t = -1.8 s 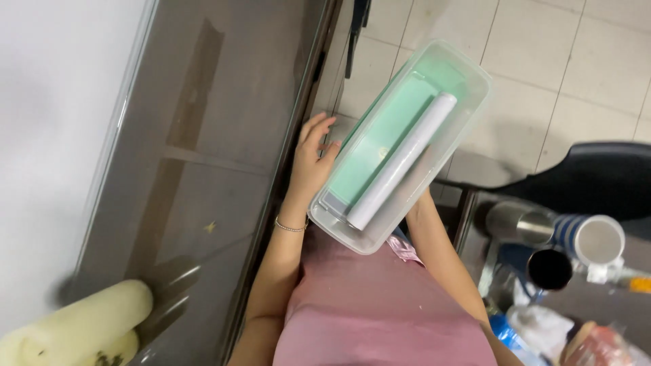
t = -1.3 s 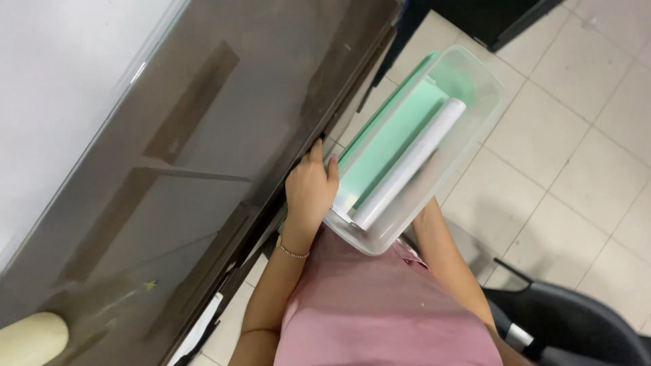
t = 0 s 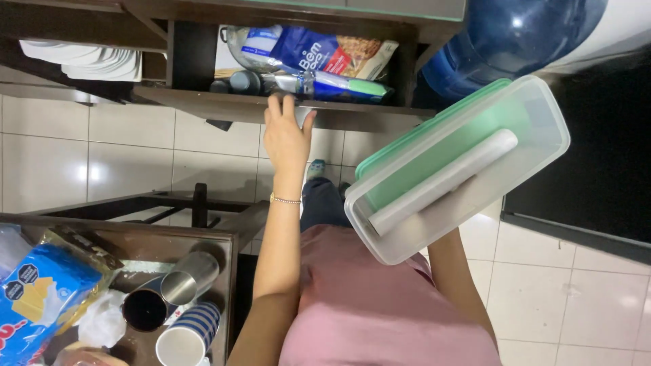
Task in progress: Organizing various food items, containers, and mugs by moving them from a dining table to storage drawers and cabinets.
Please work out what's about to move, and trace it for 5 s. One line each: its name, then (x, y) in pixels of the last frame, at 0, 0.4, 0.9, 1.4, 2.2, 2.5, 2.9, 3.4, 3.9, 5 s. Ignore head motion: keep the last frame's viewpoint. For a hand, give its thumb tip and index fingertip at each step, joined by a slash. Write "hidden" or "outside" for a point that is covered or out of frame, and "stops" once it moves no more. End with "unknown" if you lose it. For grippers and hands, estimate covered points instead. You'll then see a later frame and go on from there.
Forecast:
clear plastic container with green lid and white roll: (458, 169) (467, 191) (448, 178) (386, 137) (316, 107) (291, 83) (289, 70) (287, 76) (296, 80) (297, 81)
dark wooden drawer: (290, 76) (289, 85) (294, 99) stops
left hand: (314, 114)/(291, 99) (313, 126)/(290, 122) (300, 161)/(288, 135) (274, 222)/(271, 173) (181, 161)/(211, 136) (146, 98)/(179, 83) (152, 49)/(189, 57) (158, 55)/(192, 75) (178, 62)/(207, 76) (191, 56)/(196, 63)
right hand: (443, 164)/(421, 145) (469, 188)/(446, 166) (453, 189)/(429, 162) (413, 150)/(381, 125) (471, 100)/(445, 101) (452, 81)/(424, 95) (417, 74)/(403, 76) (400, 84)/(388, 78) (394, 91)/(389, 81) (380, 99)/(394, 91)

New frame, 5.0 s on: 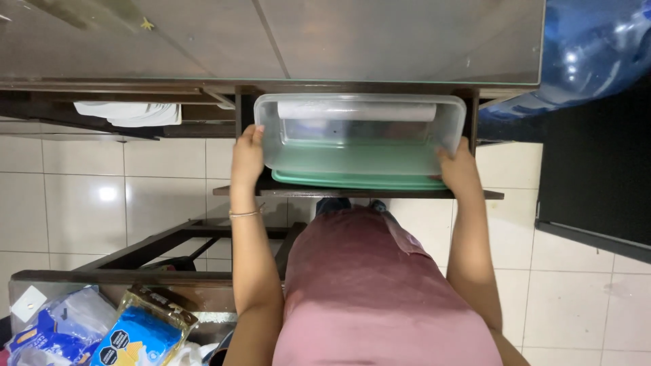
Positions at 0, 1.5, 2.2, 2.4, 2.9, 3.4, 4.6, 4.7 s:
clear plastic container with green lid and white roll: (359, 137) (343, 139) (348, 134) (351, 134) (356, 133) (344, 137) (378, 139) (380, 139)
blue and cream granola bag: hidden (430, 113) (440, 130) (445, 134) (457, 135) (471, 132) (558, 153) (557, 154)
left hand: (260, 125)/(259, 126) (409, 173)/(402, 151) (438, 158)/(423, 165) (439, 160)/(423, 162) (439, 157)/(424, 163) (430, 156)/(416, 162) (428, 181)/(453, 162) (435, 181)/(456, 158)
right hand: (442, 150)/(452, 139) (437, 126)/(430, 121) (444, 139)/(445, 141) (448, 151)/(453, 151) (457, 165)/(465, 168) (483, 135)/(487, 139) (598, 185)/(588, 192) (596, 185)/(586, 193)

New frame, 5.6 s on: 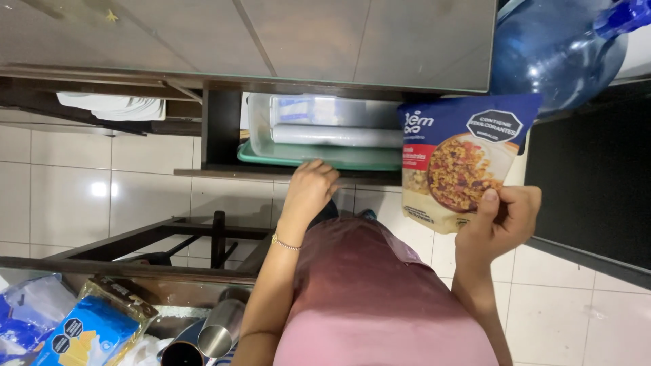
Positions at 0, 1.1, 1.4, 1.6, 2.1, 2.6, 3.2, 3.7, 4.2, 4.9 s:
dark wooden drawer: (325, 144) (289, 126) stops
blue and cream granola bag: (463, 161) (349, 73) (343, 24) (344, 12) (370, 5) stops
left hand: (338, 187)/(336, 177) (327, 151)/(272, 78) (322, 79)/(270, 14) (306, 44)/(262, 12) (222, 131)/(219, 144) (8, 121)/(2, 117) outside outside outside outside
right hand: (493, 191)/(491, 203) (415, 101)/(409, 104) (399, 46)/(408, 34) (392, 37)/outside (262, 97)/(265, 91) (59, 79)/(82, 85) outside outside outside outside

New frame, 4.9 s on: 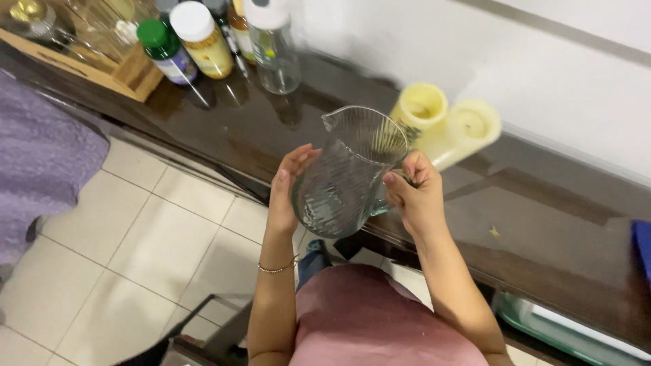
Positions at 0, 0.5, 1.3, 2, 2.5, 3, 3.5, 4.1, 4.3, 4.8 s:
clear plastic container with green lid and white roll: (570, 333) (570, 333) (570, 333) (570, 333) (570, 333) (609, 356) outside stops
dark wooden drawer: (559, 338) (559, 338) (559, 338) outside outside outside stops
ribbed glass pitcher: (351, 175) (479, 263) (609, 358) outside (634, 363) (619, 344) (608, 346) (592, 350) (580, 346) (575, 348)
left hand: (283, 167)/(310, 147) (443, 276)/(446, 250) (582, 347)/(595, 340) outside outside (505, 345)/(492, 312) (509, 346)/(495, 315) (528, 345)/(512, 316) (553, 351)/(552, 330) (556, 355)/(551, 344)
right hand: (387, 173)/(411, 176) (538, 278)/(563, 282) outside outside outside outside outside outside outside outside

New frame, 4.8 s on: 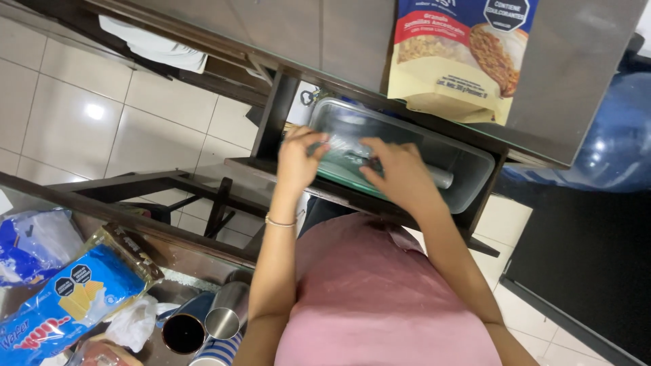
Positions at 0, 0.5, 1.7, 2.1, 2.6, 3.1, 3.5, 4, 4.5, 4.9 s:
ribbed glass pitcher: (361, 144) (367, 144) (355, 143) (354, 149) (357, 147) (355, 149) (349, 145) (346, 145) (360, 149) (360, 149)
blue and white plastic packet: hidden hidden hidden hidden hidden (323, 101) (302, 103) (270, 125) (256, 141) (305, 154)
left hand: (329, 148)/(325, 138) (327, 147)/(320, 144) (293, 130)/(301, 114) (329, 96)/(332, 85) (338, 99)/(337, 90) (314, 100)/(306, 99) (295, 117)/(289, 117) (266, 140)/(241, 136) (231, 157)/(204, 145) (278, 157)/(258, 136)
right hand: (365, 171)/(360, 148) (362, 190)/(360, 177) (369, 150)/(369, 140) (364, 149)/(370, 134) (367, 149)/(371, 135) (354, 161)/(369, 132) (351, 156)/(364, 130) (350, 154)/(359, 129) (332, 150)/(337, 125) (330, 155)/(335, 135)

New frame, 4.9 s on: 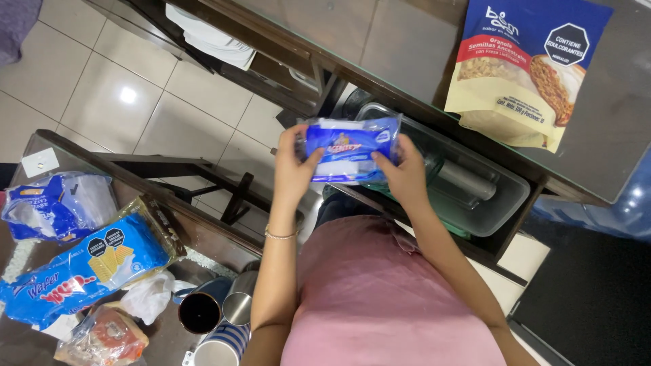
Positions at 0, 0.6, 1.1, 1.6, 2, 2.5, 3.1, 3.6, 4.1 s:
dark wooden drawer: (422, 177) (422, 177) (422, 177) (422, 177) (422, 177) (419, 172) (425, 162) stops
ribbed glass pitcher: (412, 163) (412, 163) (412, 163) (412, 163) (412, 163) (412, 163) (412, 163) (411, 134) (410, 136)
blue and white plastic packet: (351, 150) (362, 128) (321, 114) (338, 118) (339, 121) (355, 109) stops
left hand: (322, 150)/(307, 128) (315, 144)/(305, 124) (332, 137)/(322, 106) (341, 124)/(330, 122) (335, 138)/(324, 128) (379, 212)/(390, 190) (394, 188)/(399, 172) (394, 185)/(429, 150) (397, 187)/(432, 150)
right hand: (373, 156)/(379, 138) (371, 139)/(397, 122) (333, 140)/(358, 97) (337, 152)/(353, 114) (359, 160)/(362, 139) (415, 239)/(431, 216) (444, 217)/(453, 206) stops

